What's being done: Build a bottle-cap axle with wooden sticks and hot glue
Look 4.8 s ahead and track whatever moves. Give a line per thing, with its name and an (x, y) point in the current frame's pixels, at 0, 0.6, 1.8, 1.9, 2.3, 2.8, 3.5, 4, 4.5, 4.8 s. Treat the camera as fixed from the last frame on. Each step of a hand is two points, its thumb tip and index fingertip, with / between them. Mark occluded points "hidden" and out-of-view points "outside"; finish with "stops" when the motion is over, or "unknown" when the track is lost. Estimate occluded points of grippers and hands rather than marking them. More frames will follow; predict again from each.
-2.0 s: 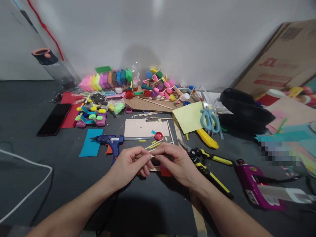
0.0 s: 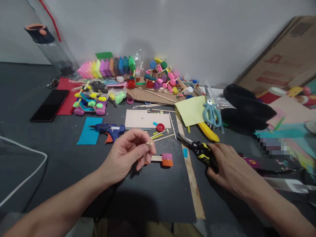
yellow and black snips: (203, 152) (178, 150) (180, 149) (177, 151) (178, 155) (177, 154) (180, 151) (178, 153) (180, 156) (177, 155)
right hand: (209, 162)/(204, 147) (181, 156)/(172, 141) (179, 155)/(175, 147) (177, 157)/(172, 147) (182, 160)/(175, 154) (177, 160)/(171, 150) (178, 156)/(175, 148) (179, 159)/(174, 147) (183, 161)/(179, 156) (179, 160)/(174, 151)

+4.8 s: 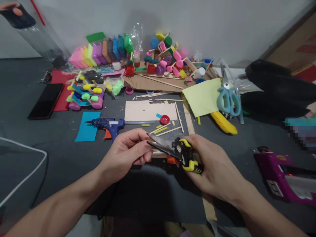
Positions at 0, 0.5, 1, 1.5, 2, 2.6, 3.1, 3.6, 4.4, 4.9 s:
bunch of short wooden sticks: (152, 145) (154, 147) (152, 143) (151, 141) (151, 142) (152, 142) (155, 146) (151, 138) (147, 140) (147, 140)
left hand: (154, 140)/(151, 145) (155, 142)/(152, 148) (154, 141)/(151, 147) (154, 139)/(150, 144) (153, 140)/(149, 144) (153, 140)/(149, 144) (156, 142)/(149, 149) (155, 139)/(149, 137) (156, 141)/(147, 142) (155, 141)/(147, 142)
right hand: (187, 159)/(181, 148) (190, 161)/(183, 154) (188, 161)/(181, 154) (184, 160)/(179, 151) (183, 160)/(177, 150) (185, 159)/(180, 151) (189, 160)/(185, 156) (185, 159)/(182, 152) (190, 161)/(189, 159) (190, 162)/(188, 161)

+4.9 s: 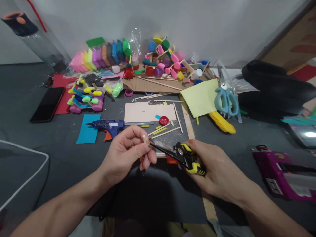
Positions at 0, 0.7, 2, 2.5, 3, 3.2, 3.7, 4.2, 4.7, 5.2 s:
yellow and black snips: (188, 157) (188, 158) (186, 158) (189, 152) (189, 144) (194, 139) (203, 130) (203, 134) stops
bunch of short wooden sticks: (146, 140) (145, 141) (145, 141) (149, 142) (149, 143) (149, 144) (150, 145) (158, 153) (159, 149) (155, 146)
left hand: (153, 142)/(146, 143) (154, 142)/(144, 143) (153, 141)/(142, 144) (153, 140)/(155, 141) (154, 135)/(154, 146) (153, 137)/(155, 148) (150, 137)/(154, 150) (161, 148)/(165, 158) (159, 151)/(173, 146) (157, 146)/(168, 134)
right hand: (189, 162)/(187, 161) (186, 162)/(184, 159) (183, 162)/(183, 161) (183, 156)/(183, 151) (184, 150)/(186, 141) (186, 146)/(188, 137) (194, 134)/(209, 133) (168, 160)/(172, 158) (164, 152)/(162, 157) (156, 150)/(150, 154)

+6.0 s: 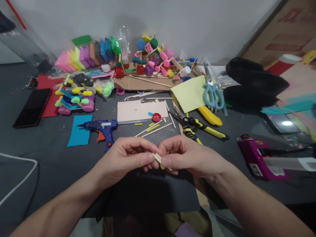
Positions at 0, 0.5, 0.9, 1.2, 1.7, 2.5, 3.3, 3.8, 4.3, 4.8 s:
bunch of short wooden sticks: (158, 159) (157, 157) (159, 159) (158, 156) (160, 158) (159, 157) (159, 161) (158, 152) (156, 149) (158, 151)
left hand: (159, 156)/(161, 154) (156, 152)/(153, 154) (158, 156)/(155, 157) (158, 156)/(157, 158) (159, 155)/(156, 160) (160, 155)/(157, 159) (161, 161)/(154, 171) (155, 151)/(151, 161) (153, 148)/(148, 158) (155, 152)/(152, 163)
right hand: (157, 164)/(159, 165) (161, 153)/(166, 159) (162, 159)/(168, 165) (157, 155)/(165, 163) (161, 158)/(169, 164) (160, 157)/(169, 164) (162, 160)/(172, 168) (164, 152)/(164, 153) (159, 151)/(160, 147) (156, 151)/(160, 156)

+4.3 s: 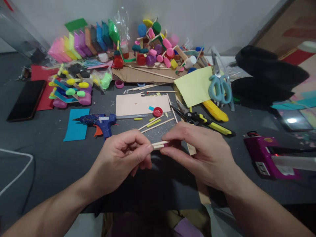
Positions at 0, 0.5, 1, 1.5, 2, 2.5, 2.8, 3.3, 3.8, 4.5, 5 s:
yellow and black snips: (197, 120) (197, 120) (197, 120) (197, 120) (197, 120) (197, 120) (197, 120) (200, 126) hidden (159, 152) (157, 153)
bunch of short wooden sticks: (157, 145) (159, 148) (161, 152) (161, 156) (160, 155) (160, 150) (153, 139) (138, 125) (141, 129) (141, 134) (142, 133)
left hand: (153, 145)/(148, 155) (156, 149)/(152, 161) (159, 153)/(159, 161) (163, 158)/(156, 163) (161, 159)/(158, 165) (155, 152)/(150, 169) (149, 143)/(147, 154) (134, 128)/(134, 138) (138, 132)/(140, 142) (140, 134)/(134, 149) (141, 135)/(136, 151)
right hand: (160, 148)/(161, 144) (156, 148)/(161, 154) (158, 156)/(166, 158) (159, 157)/(166, 162) (159, 156)/(165, 162) (164, 145)/(166, 149) (193, 126)/(198, 119) (202, 137)/(202, 120) (203, 158)/(181, 128) (181, 162)/(160, 138) (174, 163)/(159, 139)

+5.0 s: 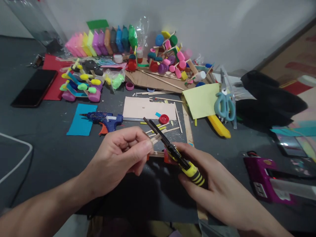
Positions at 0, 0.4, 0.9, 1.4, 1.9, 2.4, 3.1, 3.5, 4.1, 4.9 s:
yellow and black snips: (186, 166) (186, 164) (189, 165) (189, 167) (193, 165) (185, 159) (186, 166) (188, 170) (183, 168) (189, 170)
bunch of short wooden sticks: (154, 140) (154, 139) (155, 139) (155, 142) (155, 142) (153, 136) (155, 143) (158, 148) (154, 146) (157, 145)
left hand: (153, 141)/(147, 156) (153, 142)/(149, 155) (152, 140)/(149, 150) (151, 144)/(149, 156) (154, 138)/(153, 151) (157, 132)/(155, 147) (148, 143)/(146, 164) (156, 148)/(153, 162) (149, 147)/(145, 169) (155, 148)/(153, 161)
right hand: (179, 173)/(167, 147) (179, 172)/(168, 146) (185, 172)/(171, 145) (184, 173)/(170, 148) (185, 169)/(175, 151) (184, 164)/(173, 148) (186, 171)/(172, 149) (186, 174)/(172, 152) (185, 175)/(171, 151) (186, 172)/(174, 152)

